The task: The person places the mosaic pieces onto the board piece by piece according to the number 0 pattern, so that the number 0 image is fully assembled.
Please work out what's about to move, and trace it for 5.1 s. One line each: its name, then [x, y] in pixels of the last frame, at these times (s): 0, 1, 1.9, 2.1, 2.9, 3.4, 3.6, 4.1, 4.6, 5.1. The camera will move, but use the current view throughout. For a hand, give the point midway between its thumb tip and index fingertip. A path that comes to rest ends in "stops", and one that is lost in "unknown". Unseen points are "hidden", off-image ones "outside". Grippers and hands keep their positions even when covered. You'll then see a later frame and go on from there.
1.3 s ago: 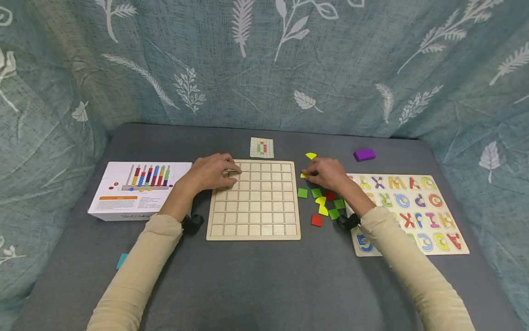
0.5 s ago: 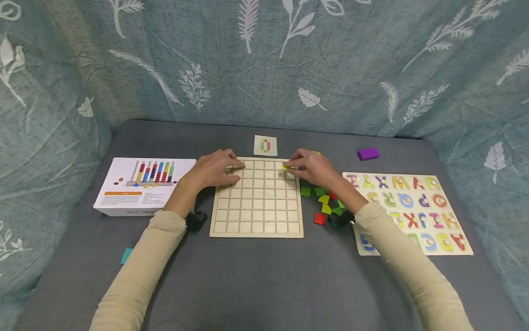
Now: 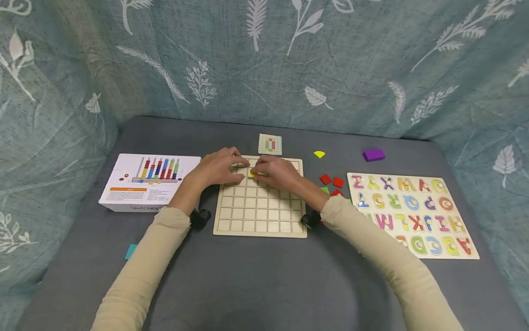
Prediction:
right hand: [243, 177] [245, 176] [245, 177] [246, 178] [277, 156] [302, 162] [312, 164] [316, 176] [315, 176] [308, 157]

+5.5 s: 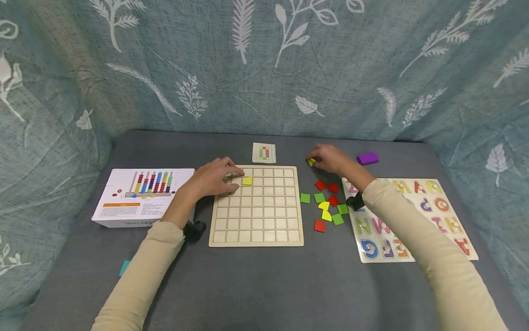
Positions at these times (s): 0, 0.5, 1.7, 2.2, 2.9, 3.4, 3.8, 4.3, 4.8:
yellow quarter-circle tile: [312, 161] [311, 162] [275, 176] [276, 177] [270, 180] [269, 181] stops
right hand: [298, 162] [298, 164] [262, 178] [262, 179] [256, 184] [253, 188] [253, 188] [262, 199] [312, 193]

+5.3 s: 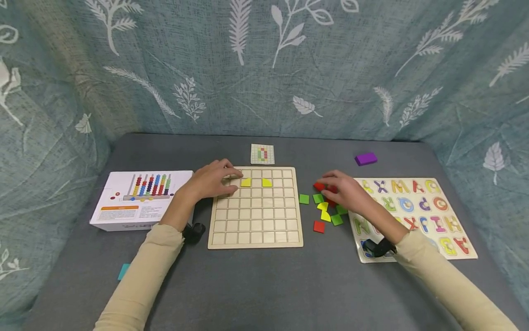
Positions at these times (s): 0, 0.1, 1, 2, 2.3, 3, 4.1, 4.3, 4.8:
red square tile: [318, 187] [318, 187] [319, 185] [317, 185] [304, 183] [274, 177] [254, 180] stops
right hand: [308, 187] [307, 187] [303, 187] [300, 188] [299, 187] [260, 181] [244, 184] stops

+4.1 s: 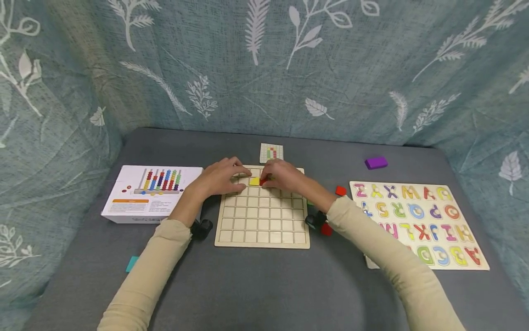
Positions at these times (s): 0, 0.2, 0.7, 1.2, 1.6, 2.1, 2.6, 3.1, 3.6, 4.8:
right hand: [252, 184] [252, 184] [252, 183] [252, 184] [252, 185] [284, 194] [326, 197] [325, 193] [326, 194] [323, 190]

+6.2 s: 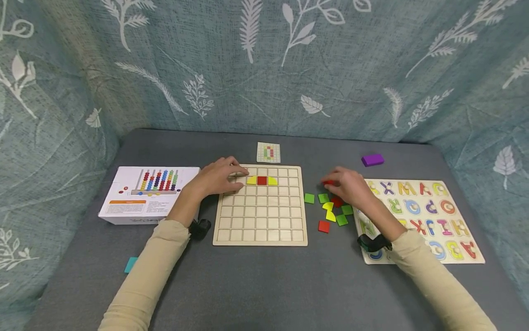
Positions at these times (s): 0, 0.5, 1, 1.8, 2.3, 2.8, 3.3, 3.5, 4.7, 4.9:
red square tile: [330, 182] [277, 189] [273, 191] stops
right hand: [309, 185] [262, 192] [259, 194] [260, 194] [260, 196] [276, 205] [325, 202] stops

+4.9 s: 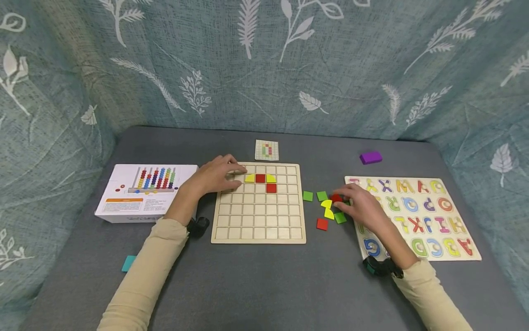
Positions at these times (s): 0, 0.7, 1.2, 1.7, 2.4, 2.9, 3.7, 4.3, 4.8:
red square tile: [336, 198] [336, 198] [337, 199] [282, 201] [270, 201] stops
right hand: [321, 199] [321, 201] [320, 199] [267, 204] [258, 202] [258, 201] [257, 201] [258, 202] [297, 205]

